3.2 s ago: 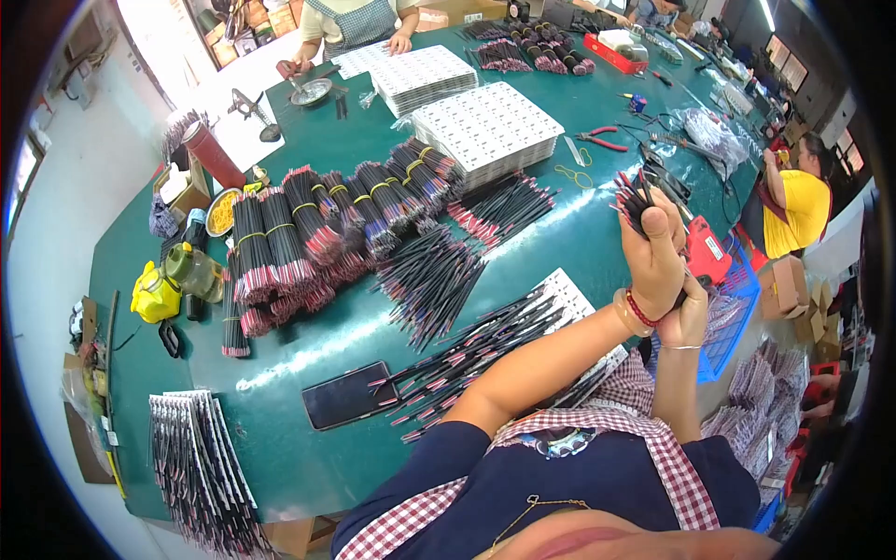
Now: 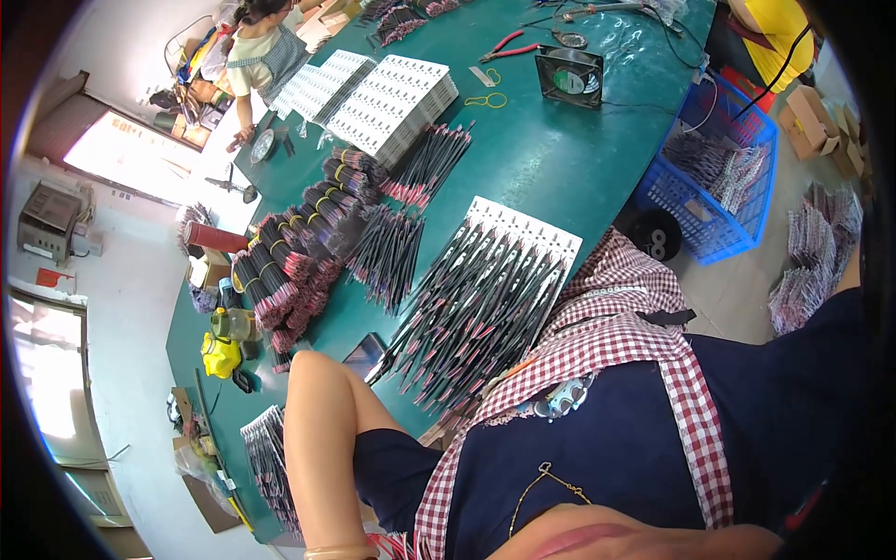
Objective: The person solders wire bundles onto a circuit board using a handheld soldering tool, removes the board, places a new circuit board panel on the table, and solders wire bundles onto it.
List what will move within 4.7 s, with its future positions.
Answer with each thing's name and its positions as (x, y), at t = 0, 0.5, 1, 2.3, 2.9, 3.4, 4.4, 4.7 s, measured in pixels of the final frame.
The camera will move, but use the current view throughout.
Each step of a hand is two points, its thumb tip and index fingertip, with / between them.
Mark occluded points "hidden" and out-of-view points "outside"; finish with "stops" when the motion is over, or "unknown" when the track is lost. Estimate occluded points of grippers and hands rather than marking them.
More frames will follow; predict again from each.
red soldering gun: hidden hidden (793, 67) (636, 106) (625, 86) (631, 90) (640, 92) (633, 89)
bunch of black wires with red tips: (389, 546) (397, 543) (375, 192) (434, 224) hidden hidden hidden hidden
left hand: outside outside (395, 219)/(398, 230) (446, 230)/(431, 231) (155, 477)/(165, 440) (233, 498)/(237, 461) (215, 520)/(215, 469) outside/(231, 507)

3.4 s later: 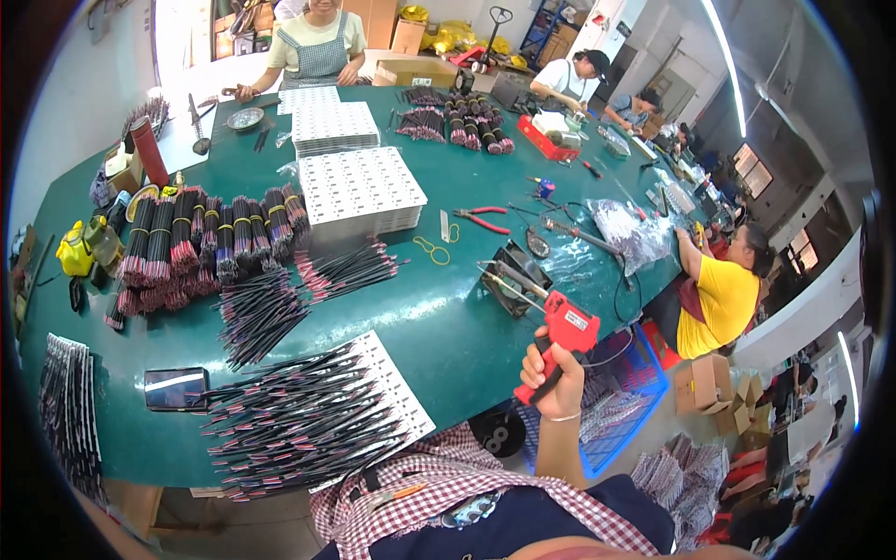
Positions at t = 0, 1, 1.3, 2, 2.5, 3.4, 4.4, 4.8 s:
red soldering gun: (568, 323) (574, 328) (570, 323) (572, 350) (549, 335) (530, 333) (481, 351) (486, 340)
bunch of black wires with red tips: hidden hidden hidden (342, 260) (348, 270) (317, 320) (365, 328) (361, 318)
right hand: (561, 344)/(542, 331) (562, 347)/(547, 335) (557, 341)/(543, 328) (560, 363)/(547, 353) (537, 352)/(523, 341) (521, 349)/(503, 342) (468, 368)/(460, 365) (476, 355)/(464, 356)

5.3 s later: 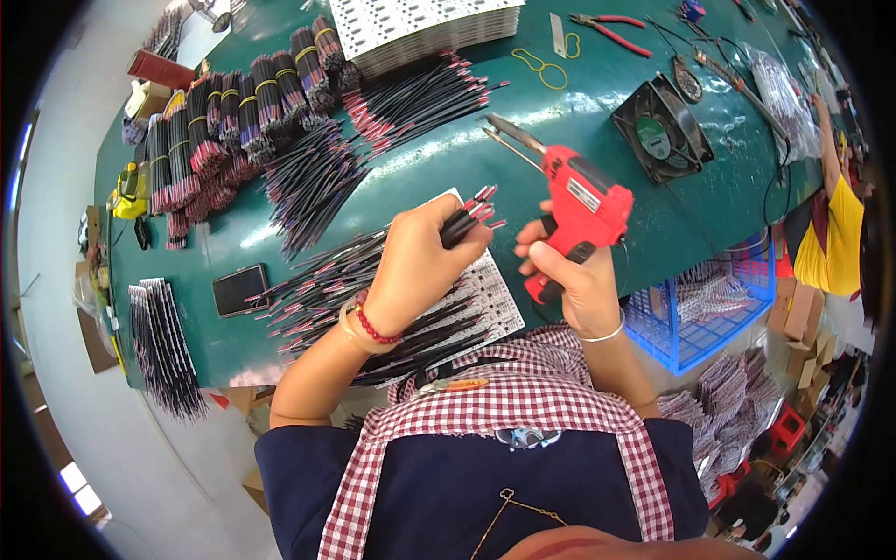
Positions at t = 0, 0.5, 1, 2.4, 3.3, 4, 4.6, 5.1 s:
red soldering gun: (584, 200) (599, 215) (601, 233) (571, 242) (580, 241) (570, 254) (572, 253) (557, 257)
bunch of black wires with red tips: (463, 221) (482, 254) (420, 196) (443, 185) stops
left hand: (479, 230)/(457, 233) (502, 253)/(476, 263) (436, 211)/(420, 216) (448, 201)/(429, 205) stops
right hand: (534, 245)/(544, 207) (526, 251)/(544, 212) (564, 259)/(561, 233) (547, 270)/(553, 274) (552, 269)/(560, 273) (544, 283)/(552, 287) (547, 281)/(561, 273) (540, 280)/(553, 276)

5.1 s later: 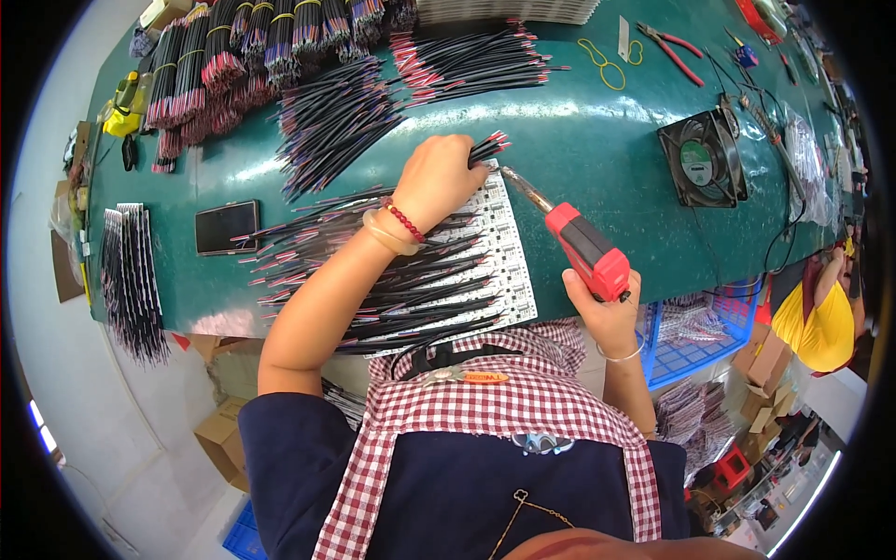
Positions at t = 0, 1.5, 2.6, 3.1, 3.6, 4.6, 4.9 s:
red soldering gun: (588, 252) (599, 248) (606, 297) (584, 305) (588, 310) (621, 311) (618, 312)
bunch of black wires with red tips: (484, 150) (485, 150) (482, 170) (490, 175) (493, 176) (399, 108) (459, 205)
left hand: (481, 166)/(461, 165) (482, 167)/(463, 163) (479, 188)/(463, 180) (483, 193)/(470, 187) (486, 191)/(470, 184) (420, 130)/(408, 118) (471, 217)/(451, 210)
right hand: (566, 272)/(580, 270) (571, 271)/(581, 278) (577, 312)/(573, 290) (549, 322)/(555, 317) (551, 325)/(558, 320) (584, 322)/(587, 294) (587, 327)/(585, 297)

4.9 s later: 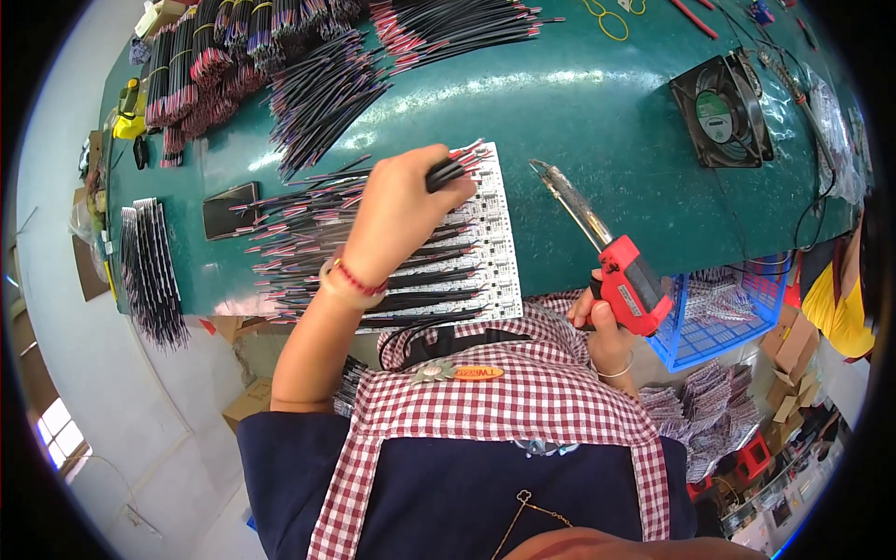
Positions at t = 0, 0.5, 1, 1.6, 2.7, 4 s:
red soldering gun: (633, 286) (612, 286) (603, 287) (608, 287) (617, 297) (600, 304)
bunch of black wires with red tips: (451, 169) (481, 164) (484, 165) (487, 166) (493, 167) (498, 168)
left hand: (463, 181)/(442, 175) (484, 179)/(463, 173) (484, 179)/(460, 176) (485, 177)/(462, 175) (481, 180)/(465, 175) (488, 183)/(477, 174)
right hand: (598, 301)/(597, 267) (578, 302)/(579, 274) (566, 305)/(567, 295) (571, 304)/(573, 286) (575, 313)/(574, 308) (562, 318)/(562, 312)

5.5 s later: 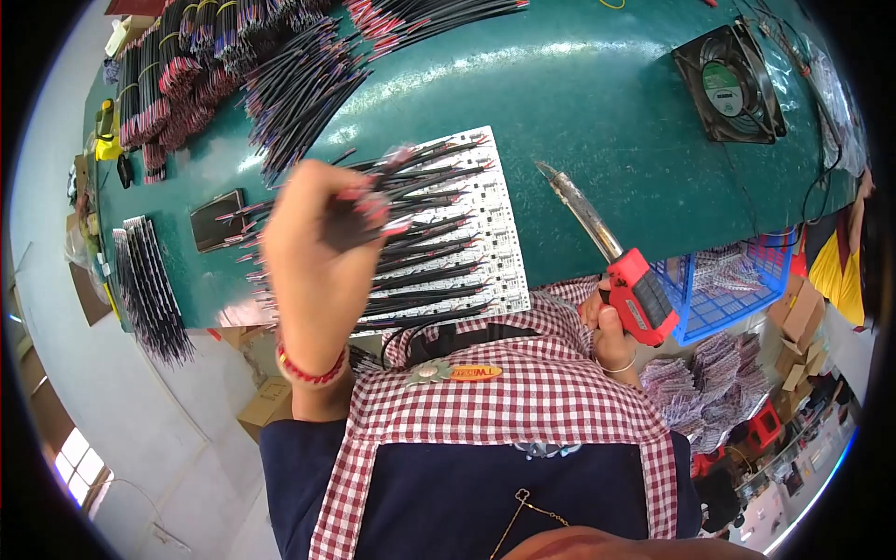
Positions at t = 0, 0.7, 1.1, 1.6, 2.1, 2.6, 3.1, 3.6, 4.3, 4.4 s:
red soldering gun: (640, 297) (629, 297) (623, 296) (615, 298) (624, 300) (616, 301) (626, 304) (615, 304) (605, 312) (608, 313)
bunch of black wires with red tips: (358, 214) (474, 187) (474, 185) (477, 183) (477, 179) (482, 182) stops
left hand: (369, 206)/(357, 185) (478, 198)/(454, 194) (473, 198)/(453, 193) (475, 195)/(458, 190) (477, 193)/(460, 184) (482, 194)/(465, 182) (480, 195)/(464, 182) (483, 196)/(469, 181) (485, 195)/(478, 180) (485, 195)/(478, 179)
right hand: (602, 308)/(600, 277) (595, 317)/(588, 303) (589, 314)/(583, 312) (575, 316)/(574, 318) (586, 316)/(582, 312) (575, 321)/(574, 323) (587, 319)/(583, 321) (576, 318)/(575, 318) (568, 324)/(572, 317) (569, 326)/(573, 318)

